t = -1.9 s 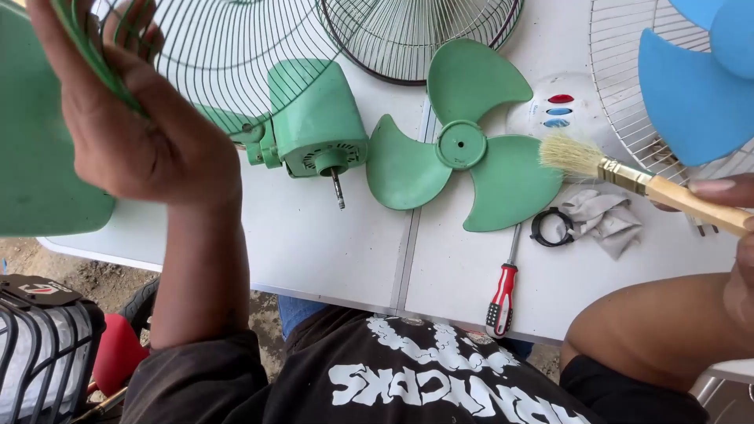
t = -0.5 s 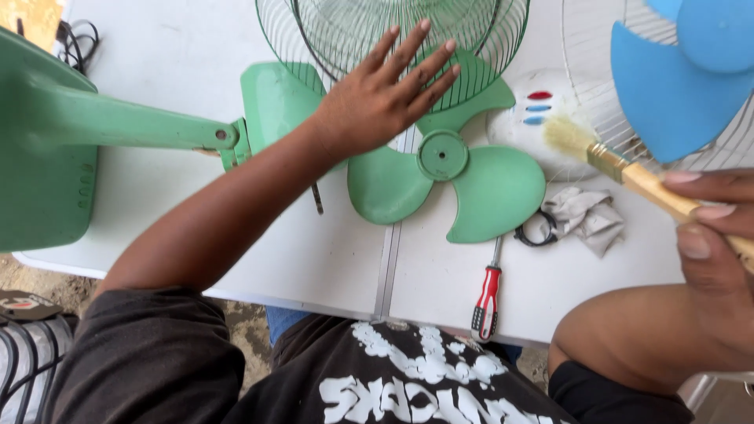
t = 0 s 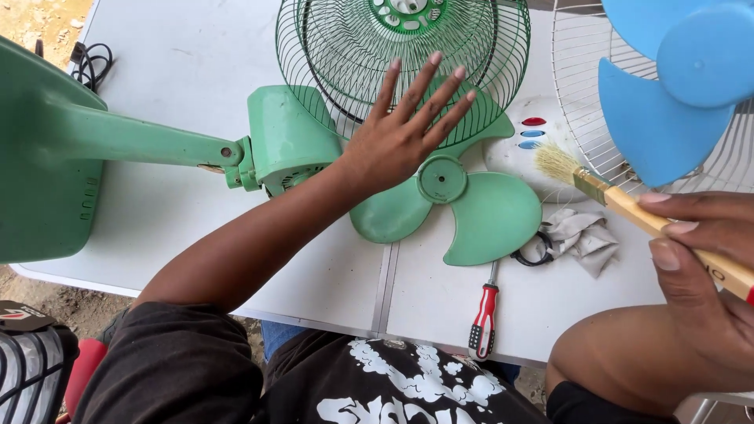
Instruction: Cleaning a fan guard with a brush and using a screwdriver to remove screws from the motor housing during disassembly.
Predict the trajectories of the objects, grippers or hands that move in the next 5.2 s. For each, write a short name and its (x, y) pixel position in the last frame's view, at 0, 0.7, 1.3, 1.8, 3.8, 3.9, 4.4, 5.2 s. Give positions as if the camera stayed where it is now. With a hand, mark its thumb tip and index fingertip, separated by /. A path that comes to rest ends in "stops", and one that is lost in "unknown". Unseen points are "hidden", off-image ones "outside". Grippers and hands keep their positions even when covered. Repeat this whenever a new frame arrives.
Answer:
green wire fan guard: (403, 49) (402, 64) (408, 78) (422, 75) (391, 143) stops
wooden-handled paintbrush: (636, 212) (632, 202) (628, 197) (613, 192) hidden (608, 209) (636, 296) (615, 239)
green fan body with motor housing and base: (159, 144) (159, 144) (159, 144) (159, 144) (142, 209) (142, 207) (151, 206) (150, 217)
left hand: (426, 122)/(472, 94) (422, 140)/(458, 97) (414, 147)/(471, 104) (426, 147)/(483, 117) (235, 223)/(233, 213) (230, 228)/(230, 221) (225, 229)/(225, 226) (228, 207)/(229, 205)
right hand: (664, 242)/(678, 235) (661, 233)/(670, 224) (665, 232)/(676, 221) (641, 214)/(652, 210) unknown

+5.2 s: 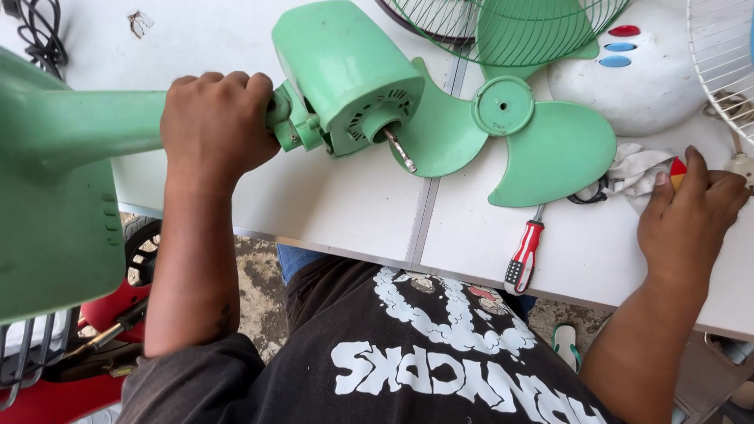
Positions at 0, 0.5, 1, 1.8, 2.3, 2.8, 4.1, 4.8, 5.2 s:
wooden-handled paintbrush: (677, 179) (672, 194) (677, 217) stops
green fan body with motor housing and base: (153, 120) (162, 86) (169, 80) (185, 110) (203, 129) (173, 103) (194, 111) stops
stars-and-stripes screwdriver: (529, 241) (529, 241) (529, 241) (506, 247) (471, 233) (473, 210) (464, 220) (471, 216) (470, 217)
left hand: (244, 115)/(246, 112) (282, 103)/(271, 97) (286, 100)/(275, 87) (291, 122)/(284, 113) (293, 140)/(294, 132) (295, 107)/(289, 95) (297, 122)/(289, 115) (302, 127)/(292, 116) (304, 125)/(294, 114)
right hand: (668, 180)/(695, 151) (653, 191)/(706, 161) (518, 241)/(554, 249) (512, 273)/(523, 246) (469, 249)/(476, 225) (472, 224)/(479, 201) (462, 234)/(470, 205) (475, 227)/(485, 207) (480, 240)/(493, 208)

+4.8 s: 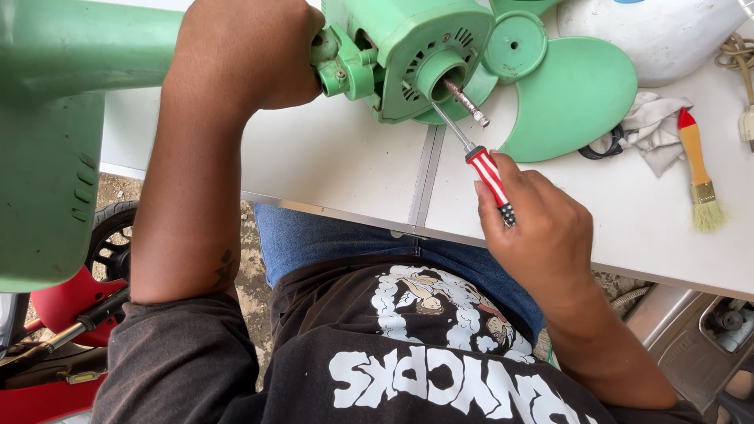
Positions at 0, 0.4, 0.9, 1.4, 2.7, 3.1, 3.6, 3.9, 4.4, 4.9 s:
green fan body with motor housing and base: (159, 47) (157, 48) (163, 55) (167, 57) (169, 60) (171, 64) stops
left hand: (288, 72)/(277, 60) (290, 70)/(279, 57) (281, 74)/(279, 66) (288, 78)/(286, 65) (285, 78)/(281, 71) (287, 73)/(280, 65) (285, 75)/(280, 67) (287, 83)/(282, 76) stops
right hand: (486, 180)/(497, 154) (492, 193)/(505, 157) (514, 178)/(509, 166) (507, 183)/(500, 188) (496, 179)/(489, 175) (476, 188)/(506, 186) (478, 183)/(501, 177) (500, 175)/(491, 191) (497, 178)/(482, 187) (470, 188)/(478, 180)

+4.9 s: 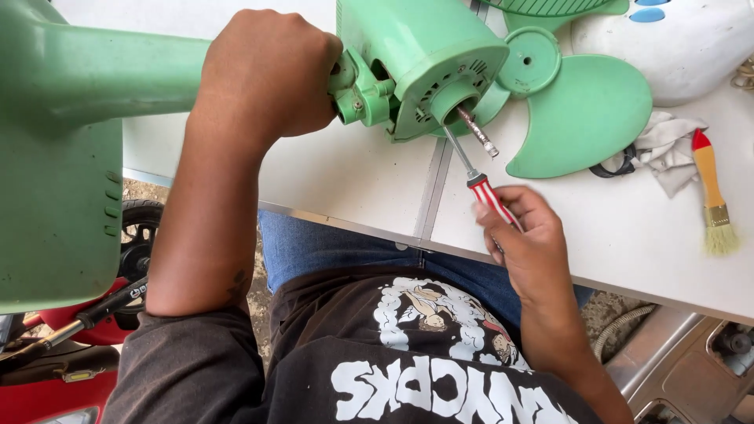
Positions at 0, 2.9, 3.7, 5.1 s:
green fan body with motor housing and base: (183, 75) hidden (143, 12) (145, 19)
stars-and-stripes screwdriver: (483, 191) (567, 101) (576, 106) (568, 119)
right hand: (480, 206)/(488, 198) (639, 155)/(667, 132) (628, 156)/(693, 108) (616, 153)/(674, 91)

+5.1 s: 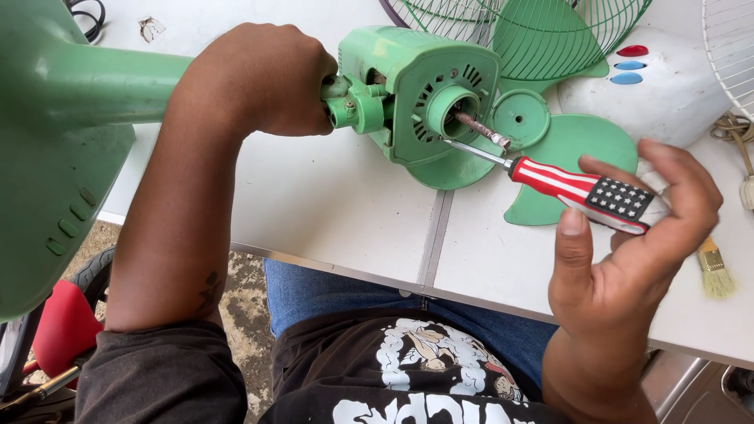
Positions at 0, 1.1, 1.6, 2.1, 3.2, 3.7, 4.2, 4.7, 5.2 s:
stars-and-stripes screwdriver: (545, 179) (541, 177) (544, 178) (534, 176) (533, 192) (542, 184) (540, 190) (541, 191) (513, 221)
right hand: (590, 213)/(638, 157) (570, 210)/(608, 171) (585, 207)/(646, 148) (559, 203)/(607, 192) (567, 215)/(638, 196) (580, 222)/(562, 230) (569, 210)/(648, 190) (559, 212)/(602, 186) (532, 256)/(551, 238)

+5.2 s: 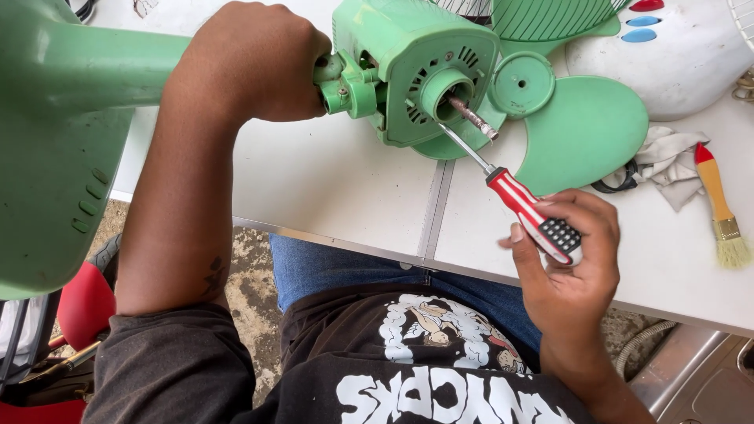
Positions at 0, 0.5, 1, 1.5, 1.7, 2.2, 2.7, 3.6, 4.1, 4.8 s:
green fan body with motor housing and base: (163, 68) (203, 120) (200, 69) (197, 69) (191, 64) (197, 54) (202, 56) (195, 34) (196, 37) (169, 61)
stars-and-stripes screwdriver: (509, 190) (499, 199) (493, 178) (479, 185) (479, 181) (469, 179) (470, 183) (498, 163) (497, 165) (486, 164)
left hand: (315, 91)/(295, 80) (300, 122)/(305, 115) (293, 81)/(299, 73) (303, 75)/(305, 77) (299, 74)/(307, 73) (310, 53)/(315, 57) (312, 59)/(317, 62) (304, 60)/(305, 54) (307, 61)/(307, 55) (282, 72)/(279, 61)
right hand: (527, 224)/(548, 205) (517, 225)/(524, 199) (513, 200)/(511, 184) (510, 216)/(502, 186) (505, 218)/(504, 185) (484, 225)/(505, 184) (469, 221)/(487, 200) (566, 188)/(518, 167) (535, 188)/(514, 176) (513, 189)/(485, 189)

